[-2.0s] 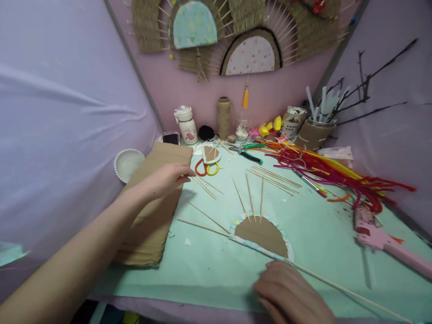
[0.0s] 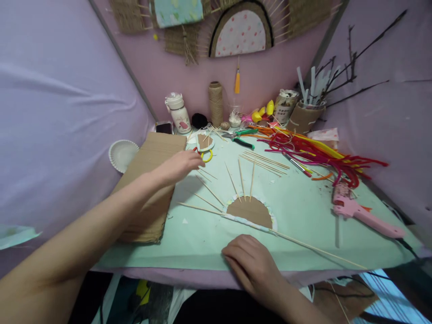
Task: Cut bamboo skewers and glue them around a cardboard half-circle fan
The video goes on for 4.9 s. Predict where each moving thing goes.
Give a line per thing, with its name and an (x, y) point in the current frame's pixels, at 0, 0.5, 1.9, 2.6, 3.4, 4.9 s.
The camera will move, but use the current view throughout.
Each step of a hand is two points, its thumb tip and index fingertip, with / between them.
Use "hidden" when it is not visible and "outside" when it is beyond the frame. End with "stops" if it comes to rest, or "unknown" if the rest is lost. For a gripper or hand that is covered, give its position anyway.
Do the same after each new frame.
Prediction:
short bamboo skewer: (203, 175) (199, 173) (221, 191) (222, 191) (224, 184) (224, 184)
left hand: (200, 167)/(204, 169) (193, 165)/(193, 168) (212, 179)/(210, 181) (212, 178)/(212, 181) (213, 193)/(215, 195) (199, 164)/(201, 166)

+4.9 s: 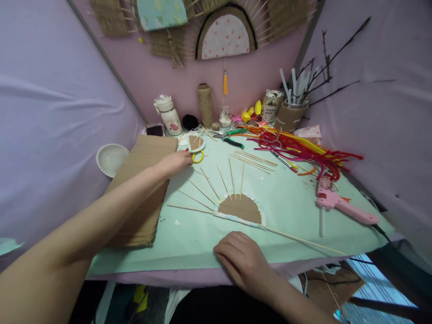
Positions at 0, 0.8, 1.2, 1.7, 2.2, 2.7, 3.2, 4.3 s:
short bamboo skewer: (193, 169) (192, 169) (223, 178) (226, 179) (219, 184) stops
left hand: (191, 166)/(193, 168) (183, 158)/(183, 161) (210, 167)/(209, 171) (210, 174)/(210, 176) (208, 176)/(212, 177) (209, 183)/(210, 186) stops

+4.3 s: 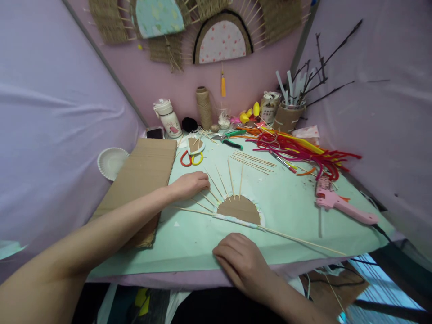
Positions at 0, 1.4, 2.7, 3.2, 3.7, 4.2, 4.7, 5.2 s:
short bamboo skewer: (216, 186) (216, 186) (216, 186) (216, 186) (216, 186) (216, 186) (229, 188) (229, 192)
left hand: (206, 186)/(207, 189) (178, 163)/(181, 164) (184, 181)/(188, 182) (181, 193)/(184, 195) (182, 187)/(186, 188) (205, 179)/(208, 182) (220, 178)/(222, 181) (229, 201)/(226, 184)

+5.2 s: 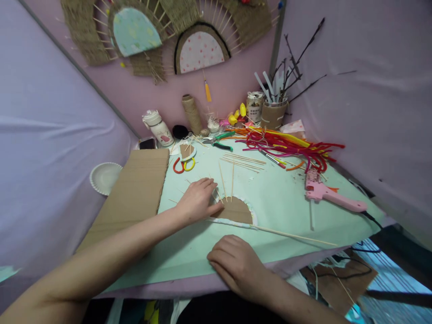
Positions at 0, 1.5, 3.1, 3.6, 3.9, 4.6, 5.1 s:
pink hot glue gun: (329, 195) (329, 195) (329, 195) (329, 195) (328, 193) (345, 192) (322, 200)
short bamboo skewer: (214, 196) (213, 196) (208, 186) (208, 186) (208, 186) (216, 185) (219, 186)
right hand: (212, 262)/(209, 263) (212, 262)/(209, 263) (277, 239)/(266, 236) (351, 200)/(345, 190) (349, 208)/(332, 189) (353, 206)/(343, 192) (318, 217)/(313, 201)

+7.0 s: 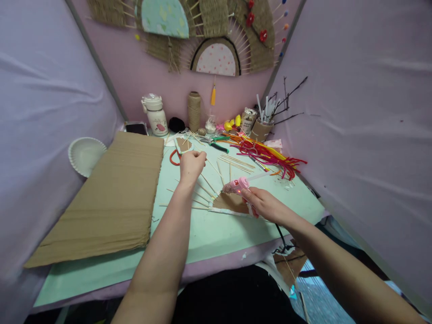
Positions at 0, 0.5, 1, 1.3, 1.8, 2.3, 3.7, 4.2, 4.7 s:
pink hot glue gun: (242, 189) (243, 192) (244, 192) (256, 190) (296, 191) (293, 194) (292, 198) stops
short bamboo skewer: (213, 167) (213, 168) (214, 170) (214, 172) (215, 182) stops
left hand: (203, 156)/(205, 163) (202, 156)/(205, 163) (203, 158)/(205, 164) (203, 159)/(204, 164) (211, 168)/(210, 171) (211, 170)/(209, 171) stops
right hand: (240, 187)/(248, 204) (242, 190)/(249, 206) (242, 192)/(250, 209) (256, 189)/(254, 207) (292, 194)/(294, 197) (291, 195)/(292, 196) (232, 192)/(226, 193) (229, 198)/(225, 200) (228, 198)/(225, 200)

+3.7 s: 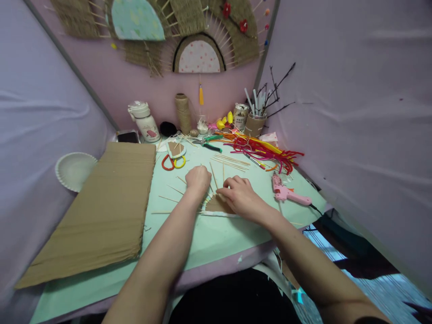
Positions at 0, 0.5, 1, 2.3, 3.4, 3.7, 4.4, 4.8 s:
left hand: (204, 173)/(203, 174) (205, 173)/(203, 173) (204, 174)/(203, 174) (194, 166)/(193, 169) (204, 181)/(211, 179) stops
right hand: (223, 194)/(218, 195) (222, 200)/(219, 202) (220, 201)/(219, 203) (233, 195)/(228, 193) (223, 201)/(217, 200) stops

